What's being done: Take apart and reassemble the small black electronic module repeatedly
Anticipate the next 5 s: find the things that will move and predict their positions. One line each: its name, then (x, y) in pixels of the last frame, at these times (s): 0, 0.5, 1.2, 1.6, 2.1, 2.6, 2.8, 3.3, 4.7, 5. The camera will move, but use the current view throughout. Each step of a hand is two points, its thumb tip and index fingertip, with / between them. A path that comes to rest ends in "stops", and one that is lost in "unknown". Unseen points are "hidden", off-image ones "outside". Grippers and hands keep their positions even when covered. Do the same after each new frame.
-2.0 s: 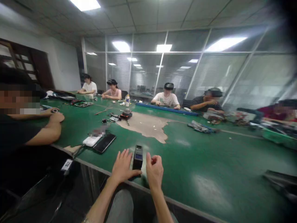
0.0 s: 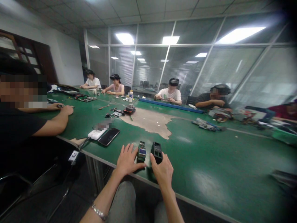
black plastic module casing: (157, 152) (160, 154) (161, 155) (161, 154) (157, 150) (149, 145) (147, 146) (147, 148) (148, 147) (160, 146)
left hand: (146, 165)/(139, 148) (147, 165)/(140, 148) (148, 163)/(143, 149) (149, 163)/(144, 148) (147, 162)/(142, 148) (144, 161)/(141, 148) (141, 160)/(141, 148) (142, 161)/(140, 146) (143, 159)/(142, 149) (145, 160)/(143, 149)
right hand: (152, 154)/(159, 152) (155, 157)/(162, 154) (156, 159)/(166, 154) (156, 158)/(163, 154) (155, 152)/(160, 149) (144, 148)/(154, 142) (142, 148)/(153, 142) (141, 150)/(151, 146) (144, 150)/(151, 145) (153, 149)/(167, 147)

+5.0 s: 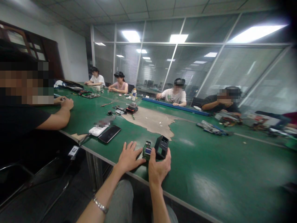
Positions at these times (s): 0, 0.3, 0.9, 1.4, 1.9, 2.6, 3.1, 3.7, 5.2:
black plastic module casing: (161, 147) (163, 152) (162, 154) (162, 155) (157, 147) (149, 146) (147, 149) (147, 149) (160, 155)
right hand: (155, 150)/(169, 148) (160, 153)/(170, 152) (157, 158)/(169, 155) (156, 158)/(171, 157) (154, 151)/(160, 149) (146, 149)/(154, 146) (144, 154)/(151, 152) (143, 153)/(154, 148) (156, 159)/(168, 155)

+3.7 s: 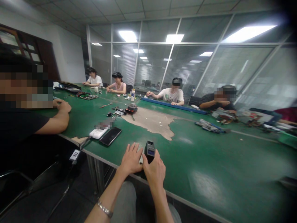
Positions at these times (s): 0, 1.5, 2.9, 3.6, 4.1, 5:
black plastic module casing: (150, 151) (163, 156) (150, 150) (150, 151) (165, 148) (164, 157)
left hand: (145, 163)/(144, 149) (151, 163)/(147, 149) (145, 161)/(142, 147) (145, 161)/(144, 148) (150, 162)/(147, 149) unknown
right hand: (146, 155)/(156, 150) (159, 161)/(170, 156) (147, 153)/(156, 149) (147, 154)/(153, 152) (161, 153)/(167, 151) (159, 162)/(173, 159)

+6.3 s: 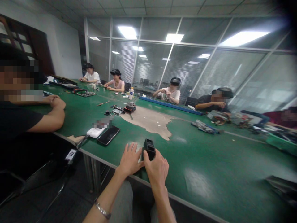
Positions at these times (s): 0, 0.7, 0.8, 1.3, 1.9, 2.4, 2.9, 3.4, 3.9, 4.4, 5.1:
black plastic module casing: (149, 149) (148, 151) (148, 151) (165, 152) (161, 157) (162, 156) (162, 158) (154, 146) (150, 147) (149, 149) (148, 152)
right hand: (147, 152)/(153, 149) (144, 156)/(153, 153) (145, 155)/(152, 153) (162, 155)/(168, 154) (158, 161)/(167, 159) (158, 161)/(171, 158) (158, 162)/(165, 161) (152, 149)/(157, 149) (147, 149)/(152, 149) (145, 151)/(151, 150) (144, 157)/(152, 155)

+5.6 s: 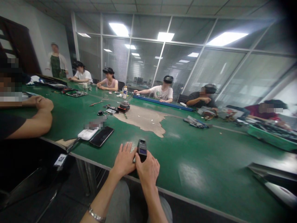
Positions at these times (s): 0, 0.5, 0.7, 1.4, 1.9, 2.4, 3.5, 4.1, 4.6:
black plastic module casing: (142, 150) (146, 143) (152, 143) (157, 155) (157, 155) (159, 154) (144, 148) (143, 150) (143, 150)
left hand: (137, 160)/(138, 147) (141, 163)/(138, 148) (143, 163)/(138, 148) (144, 160)/(138, 148) (143, 161)/(139, 148) (143, 161)/(139, 148) (139, 161)/(139, 149) stops
right hand: (139, 154)/(145, 152) (143, 148)/(149, 145) (148, 147)/(154, 145) (153, 159)/(162, 156) (153, 159)/(167, 156) (158, 157)/(163, 156) (142, 150)/(147, 152) (139, 156)/(148, 153) (140, 154)/(145, 155)

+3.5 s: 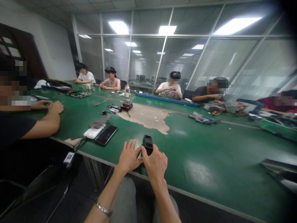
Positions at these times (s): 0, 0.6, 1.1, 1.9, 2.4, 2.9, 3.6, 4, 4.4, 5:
black plastic module casing: (148, 145) (147, 148) (147, 147) (158, 142) (163, 152) (163, 152) (150, 142) (147, 145) (146, 148) (147, 147)
right hand: (145, 147)/(150, 149) (143, 153)/(152, 150) (144, 151)/(149, 152) (154, 145)/(160, 146) (161, 155)/(167, 155) (160, 156)/(172, 153) (148, 145)/(152, 146) (145, 147)/(149, 148) (143, 152)/(150, 151) (144, 150)/(148, 150)

